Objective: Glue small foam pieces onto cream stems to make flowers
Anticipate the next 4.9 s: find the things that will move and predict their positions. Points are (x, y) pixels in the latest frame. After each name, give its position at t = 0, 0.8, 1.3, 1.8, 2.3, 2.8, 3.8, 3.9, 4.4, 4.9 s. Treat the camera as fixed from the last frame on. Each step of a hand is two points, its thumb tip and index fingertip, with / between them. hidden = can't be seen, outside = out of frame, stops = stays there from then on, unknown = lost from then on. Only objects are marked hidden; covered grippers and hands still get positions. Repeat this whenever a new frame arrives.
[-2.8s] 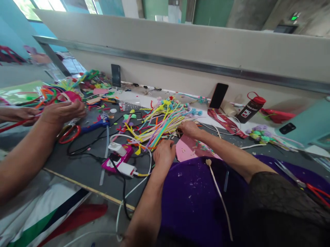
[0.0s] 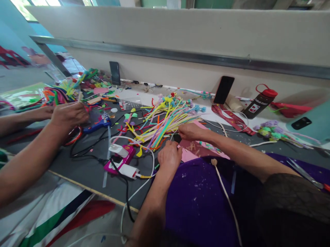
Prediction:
left hand: (181, 148)/(178, 146) (180, 148)/(179, 150) (173, 144)/(169, 140) (171, 143)/(168, 140) (173, 144)/(170, 142) (174, 145)/(171, 142) (176, 146)/(173, 143) stops
right hand: (182, 135)/(181, 135) (167, 135)/(166, 136) (177, 129)/(177, 130) (173, 129)/(173, 130) (184, 134)/(181, 135) (174, 129)/(174, 130) (198, 140)/(195, 138) (191, 132)/(188, 131) unknown

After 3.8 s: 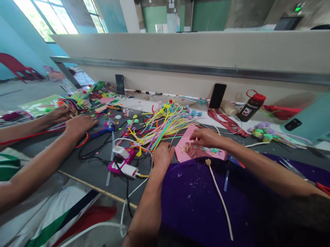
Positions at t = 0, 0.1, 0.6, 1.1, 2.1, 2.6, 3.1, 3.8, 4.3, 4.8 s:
cream pipe-cleaner flower stem: (221, 196) (221, 196) (221, 196) (221, 196) (221, 196) (222, 182) (209, 170) (205, 178) (207, 179) (209, 177)
left hand: (173, 147)/(171, 145) (173, 147)/(171, 145) (172, 148)/(171, 146) (173, 147)/(171, 146) (179, 143)/(176, 140) (193, 150)/(191, 148) (209, 153)/(207, 150) (202, 151)/(200, 152) (205, 154)/(205, 156) (207, 156)/(203, 155)
right hand: (192, 141)/(190, 140) (186, 134)/(184, 134) unknown

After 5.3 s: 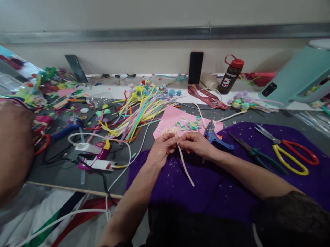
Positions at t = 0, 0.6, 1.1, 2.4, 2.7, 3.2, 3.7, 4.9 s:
cream pipe-cleaner flower stem: (183, 161) (168, 157) (171, 156) (171, 161) (170, 159) (170, 156) (168, 154) (168, 153)
blue hot glue gun: (213, 137) (213, 137) (211, 135) (220, 125) (208, 139) (192, 149) (189, 150) (189, 150)
cream pipe-cleaner flower stem: (230, 117) (230, 117) (230, 117) (230, 117) (230, 117) (230, 117) (208, 121) (219, 119)
left hand: (177, 137)/(175, 138) (169, 133)/(169, 133) (173, 134)/(173, 134) (174, 135)/(174, 136) (169, 133)/(171, 135) (170, 133)/(170, 133) stops
right hand: (180, 143)/(182, 147) (205, 126)/(201, 127) (216, 144)/(217, 135) (226, 128)/(207, 130) (207, 154)/(200, 148) (199, 158)/(195, 146) (208, 124)/(205, 122) (223, 115)/(218, 113)

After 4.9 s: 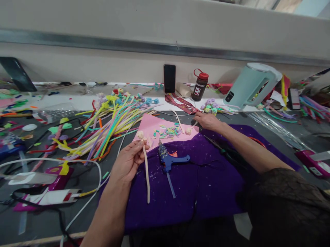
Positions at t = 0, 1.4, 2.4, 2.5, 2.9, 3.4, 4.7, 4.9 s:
cream pipe-cleaner flower stem: (146, 167) (144, 169) (144, 167) (144, 168) (148, 175) (158, 169) (160, 175) (159, 174)
blue hot glue gun: (169, 158) (169, 158) (166, 160) (167, 151) (180, 149) (178, 149) stops
left hand: (145, 143)/(146, 143) (142, 144)/(144, 144) (141, 144)/(144, 144) (142, 144)/(144, 144) (146, 146)/(149, 146) (147, 146)/(151, 146) (153, 149)/(156, 148) (153, 149)/(156, 148)
right hand: (197, 121)/(194, 120) (182, 120)/(181, 122) (177, 164)/(172, 155) (178, 161)/(172, 152) (187, 158)/(175, 160) (183, 159)/(172, 163) (180, 160)/(174, 164) (180, 161)/(174, 165)

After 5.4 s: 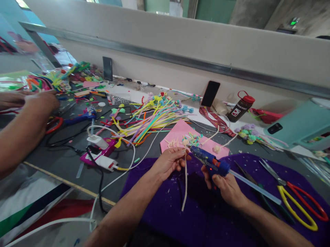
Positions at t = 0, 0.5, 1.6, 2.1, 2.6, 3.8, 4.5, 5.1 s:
cream pipe-cleaner flower stem: (186, 178) (186, 179) (185, 177) (185, 177) (184, 177) (175, 163) (174, 168) (174, 166)
blue hot glue gun: (210, 163) (210, 163) (209, 164) (210, 165) (209, 164) (199, 170) (199, 171) (203, 180)
left hand: (187, 152)/(188, 154) (187, 152)/(188, 155) (187, 151)/(188, 155) (187, 151)/(189, 155) (187, 151)/(188, 154) (176, 142)/(177, 142) (181, 147)/(181, 147) (181, 147)/(181, 146)
right hand: (211, 174)/(202, 176) (210, 173)/(204, 180) (209, 173)/(203, 177) (210, 176)/(211, 188) (209, 175)/(206, 183) (207, 182)/(206, 169) (202, 185)/(203, 172) (210, 194)/(208, 180)

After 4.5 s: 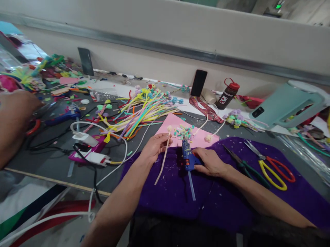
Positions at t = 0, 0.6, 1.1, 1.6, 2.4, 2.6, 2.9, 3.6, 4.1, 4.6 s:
cream pipe-cleaner flower stem: (165, 156) (165, 155) (162, 153) (163, 154) (166, 156) (171, 161) (173, 160) (177, 164) (178, 165) (178, 167)
blue hot glue gun: (189, 156) (192, 163) (199, 154) (197, 153) (197, 155) (197, 155) hidden hidden hidden hidden
left hand: (170, 136)/(171, 136) (170, 136)/(171, 135) (167, 133)/(168, 133) (167, 133)/(169, 134) (168, 135)/(171, 136) (173, 137)/(175, 138) (176, 138)/(177, 140) (178, 140)/(179, 141) (181, 143)/(180, 146) (179, 142)/(177, 145)
right hand: (192, 168)/(193, 157) (199, 175)/(197, 163) (204, 164)/(205, 156) (203, 160)/(202, 151) (180, 143)/(179, 143) (185, 142)/(186, 142) (186, 142)/(187, 141) (184, 142)/(183, 139) (183, 143)/(183, 142) (188, 135)/(185, 136)

